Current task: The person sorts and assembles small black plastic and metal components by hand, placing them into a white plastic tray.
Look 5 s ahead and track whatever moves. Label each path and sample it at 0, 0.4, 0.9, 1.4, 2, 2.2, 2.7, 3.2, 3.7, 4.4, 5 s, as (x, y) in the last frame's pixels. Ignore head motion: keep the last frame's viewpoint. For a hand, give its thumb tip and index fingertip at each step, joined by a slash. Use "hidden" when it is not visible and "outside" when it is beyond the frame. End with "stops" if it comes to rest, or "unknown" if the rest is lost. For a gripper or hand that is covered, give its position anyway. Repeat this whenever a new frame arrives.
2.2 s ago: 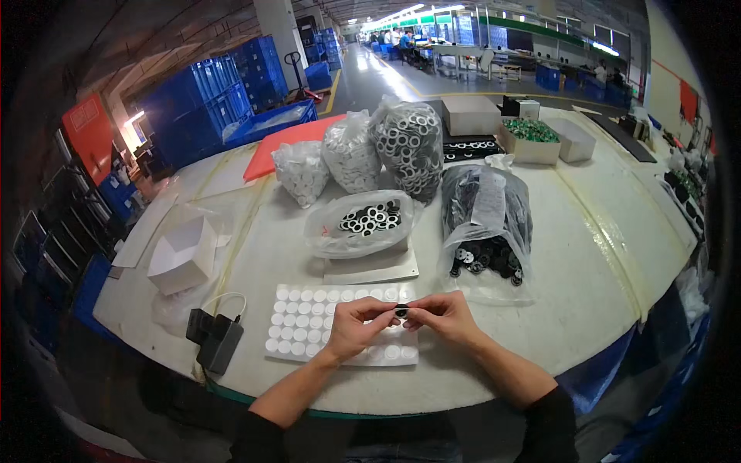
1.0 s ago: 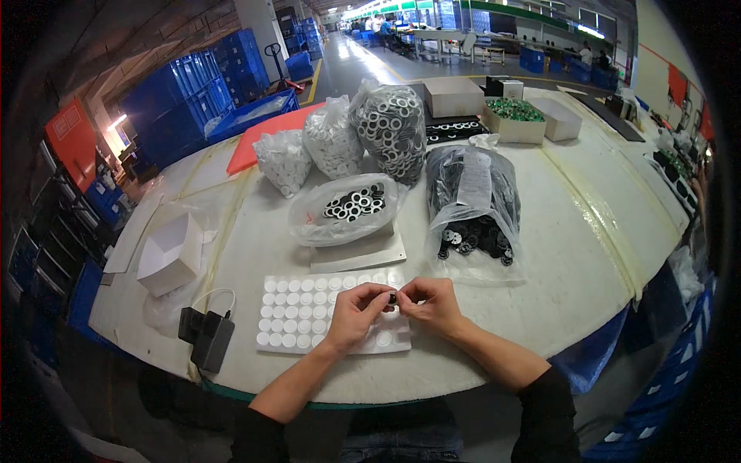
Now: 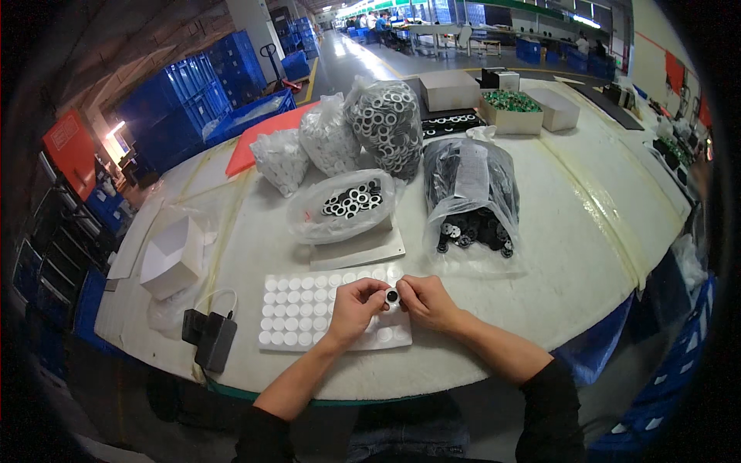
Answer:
small black plastic disc: (393, 296) (392, 300) (374, 288) (358, 191) hidden hidden hidden hidden hidden hidden hidden
small black plastic disc: hidden hidden hidden (444, 244) (395, 284) (397, 285) (399, 282) (395, 280) (394, 284) (399, 295) (401, 296)
white ring sticker: hidden hidden hidden hidden hidden hidden (294, 278) (380, 282) (394, 288) (399, 295) (401, 296)
left hand: (384, 294)/(390, 291) (383, 291)/(388, 290) (369, 283)/(371, 279) (358, 198)/(359, 188) (311, 288)/(308, 284) (312, 287)/(311, 284) (293, 278)/(295, 277) (377, 284)/(378, 280) (386, 286)/(386, 283) (392, 292)/(394, 283) (397, 295)/(402, 287)
right hand: (399, 287)/(403, 298) (393, 292)/(400, 301) (459, 240)/(468, 236) (443, 249)/(445, 239) (398, 288)/(397, 273) (400, 290)/(399, 279) (403, 284)/(402, 280) (405, 279)/(399, 282) (403, 287)/(398, 287) (406, 296)/(407, 299) (404, 287)/(408, 290)

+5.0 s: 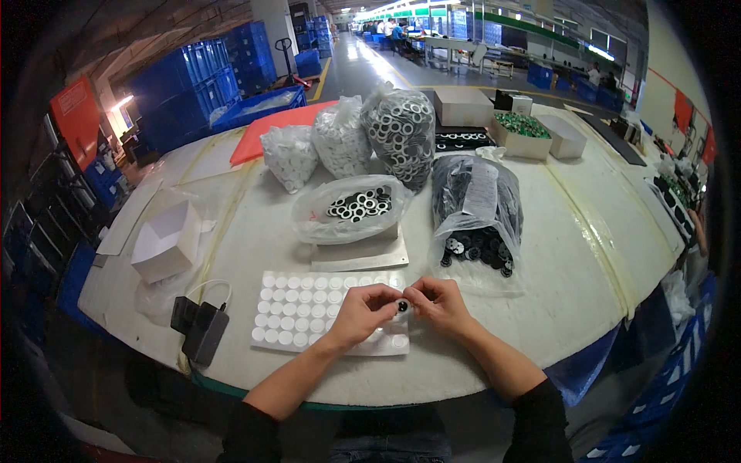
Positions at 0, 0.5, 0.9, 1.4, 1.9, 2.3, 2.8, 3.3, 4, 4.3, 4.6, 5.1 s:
small black plastic disc: (402, 306) (400, 296) (401, 295) (400, 295) (391, 295) (380, 293) (379, 192) hidden hidden hidden hidden hidden
small black plastic disc: hidden hidden hidden hidden hidden hidden (435, 274) (392, 308) (386, 315) (383, 316) (384, 318) (398, 319)
white ring sticker: (402, 306) (400, 296) (401, 295) (400, 295) (391, 295) (380, 293) hidden hidden hidden hidden hidden hidden
left hand: (399, 305)/(405, 298) (393, 297)/(397, 291) (393, 296)/(397, 291) (395, 294)/(405, 284) (395, 295)/(398, 290) (389, 294)/(387, 292) (377, 194)/(370, 183) (289, 332)/(286, 326) (287, 349)/(282, 346) (289, 344)/(288, 334) (289, 344)/(287, 336) (304, 351)/(302, 344)
right hand: (406, 297)/(409, 301) (405, 294)/(406, 291) (407, 297)/(409, 288) (407, 288)/(410, 287) (418, 281)/(421, 281) (473, 257)/(478, 256) (437, 278)/(442, 278) (401, 310)/(398, 297) (391, 320)/(388, 308) (388, 322)/(385, 311) (390, 322)/(387, 311) (402, 320)/(401, 313)

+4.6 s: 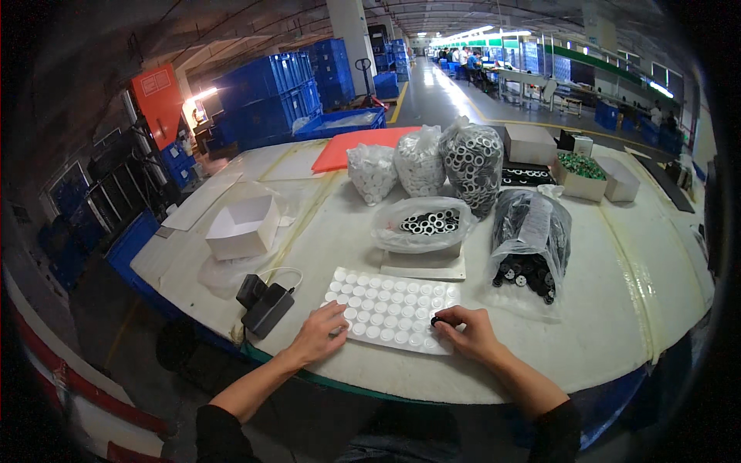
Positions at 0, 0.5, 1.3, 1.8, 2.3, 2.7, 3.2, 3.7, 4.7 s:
white sheet of round stickers: (389, 310) (399, 313) (407, 316) stops
small black plastic disc: (435, 322) (447, 326) (433, 302) (438, 295) (434, 297) (427, 303) (426, 306) (427, 315) (430, 321)
white ring sticker: hidden hidden hidden hidden (336, 316) (404, 304) (425, 308) (427, 315) (430, 321)
left hand: (344, 332)/(345, 325) (356, 341)/(356, 335) (363, 340)/(360, 335) (359, 342)/(358, 338) (334, 319)/(335, 318) (399, 303)/(399, 302) (420, 303)/(421, 302) (423, 312)/(423, 305) (426, 319)/(429, 315)
right hand: (440, 326)/(439, 317) (451, 327)/(451, 320) (437, 304)/(436, 298) (443, 297)/(440, 291) (440, 299)/(438, 294) (433, 306)/(429, 306) (434, 309)/(429, 307) (434, 316)/(434, 319) (435, 317)/(439, 316)

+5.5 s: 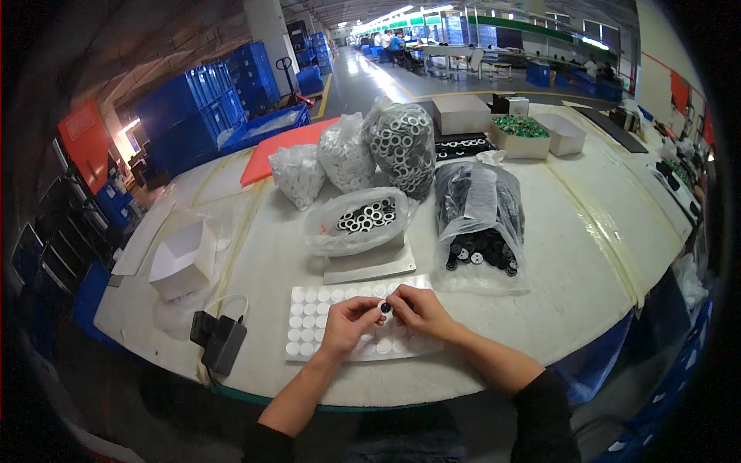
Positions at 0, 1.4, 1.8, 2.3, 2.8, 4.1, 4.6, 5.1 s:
small black plastic disc: hidden hidden hidden (454, 262) (402, 302) (390, 319) (388, 310) (390, 305)
white ring sticker: hidden hidden hidden hidden hidden hidden (313, 313) (390, 311)
left hand: (378, 311)/(383, 302) outside/(250, 462) outside outside (284, 404)/(279, 405) (321, 340)/(319, 338) (305, 311)/(304, 307) (383, 309)/(383, 307)
right hand: (389, 303)/(391, 309) (437, 262)/(444, 266) (448, 268)/(461, 265) (451, 268)/(459, 259) (400, 310)/(403, 299) (389, 327)/(391, 316) (395, 314)/(392, 311) (399, 307)/(394, 305)

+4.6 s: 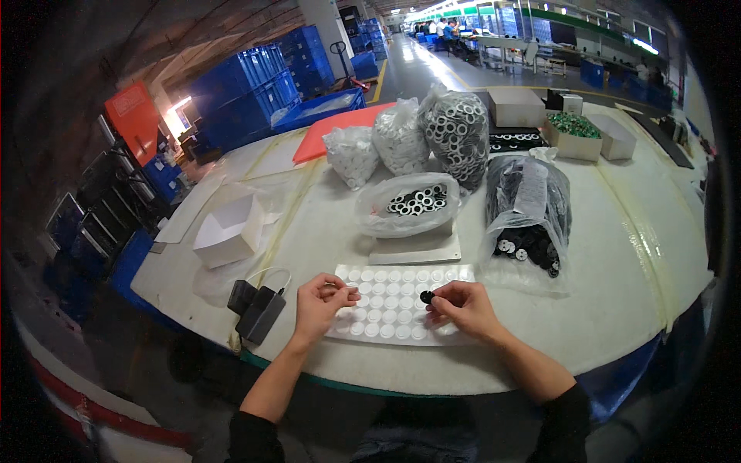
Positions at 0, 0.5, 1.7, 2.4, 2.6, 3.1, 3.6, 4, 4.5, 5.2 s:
small black plastic disc: (427, 296) (430, 292) (430, 308) (433, 303) (434, 307) (434, 305) (431, 302) (407, 288) (416, 211) hidden
small black plastic disc: hidden hidden hidden hidden hidden hidden hidden hidden (518, 254) (437, 291)
white ring sticker: (353, 292) (430, 298) (430, 308) (433, 303) (434, 307) (434, 305) (431, 302) (407, 288) hidden hidden
left hand: (346, 288)/(345, 284) (423, 295)/(423, 292) (424, 307)/(426, 302) (427, 308)/(431, 301) (428, 308)/(431, 302) (429, 307)/(435, 304) (432, 307)/(435, 299) (415, 298)/(417, 290) (420, 218)/(417, 219) (360, 307)/(355, 304)
right hand: (434, 302)/(432, 298) (439, 295)/(434, 293) (438, 308)/(441, 311) (438, 307)/(441, 311) (441, 310)/(446, 313) (445, 285)/(445, 307) (443, 292)/(448, 288) (518, 257)/(526, 258) (517, 259)/(524, 256) (444, 291)/(443, 289)

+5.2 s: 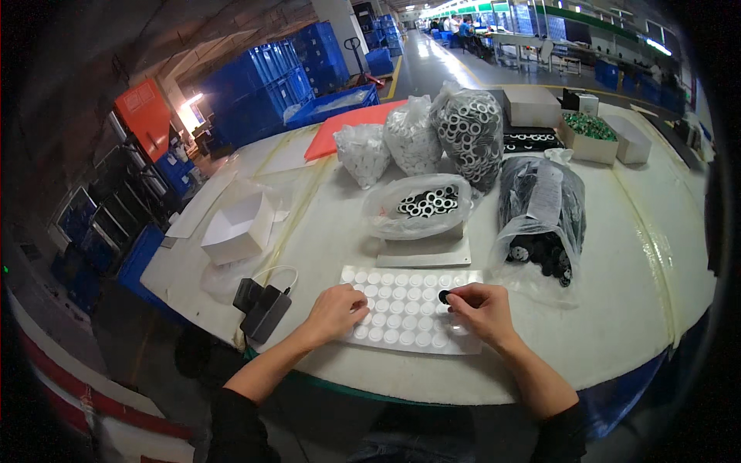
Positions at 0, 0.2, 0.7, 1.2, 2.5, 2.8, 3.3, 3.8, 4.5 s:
small black plastic disc: (445, 296) (442, 301) (443, 298) (443, 295) (445, 320) (444, 308) (438, 290) (451, 301) (441, 295)
small black plastic disc: hidden hidden hidden hidden hidden hidden (538, 252) (453, 284) (459, 277)
white ring sticker: hidden hidden (371, 283) (443, 300) hidden (444, 308) (438, 290) (451, 301) (441, 295)
left hand: (367, 309)/(362, 306) (366, 314)/(362, 311) (363, 278)/(366, 277) (437, 296)/(438, 292) (444, 320)/(448, 311) (444, 304)/(446, 302) (429, 290)/(431, 292) (445, 303)/(446, 300) (441, 296)/(440, 287)
right hand: (452, 297)/(452, 295) (449, 303)/(449, 301) (451, 299)/(448, 298) (452, 298)/(447, 296) (447, 314)/(458, 316) (487, 276)/(492, 282) (536, 257)/(538, 252) (455, 286)/(457, 279) (461, 281)/(461, 274)

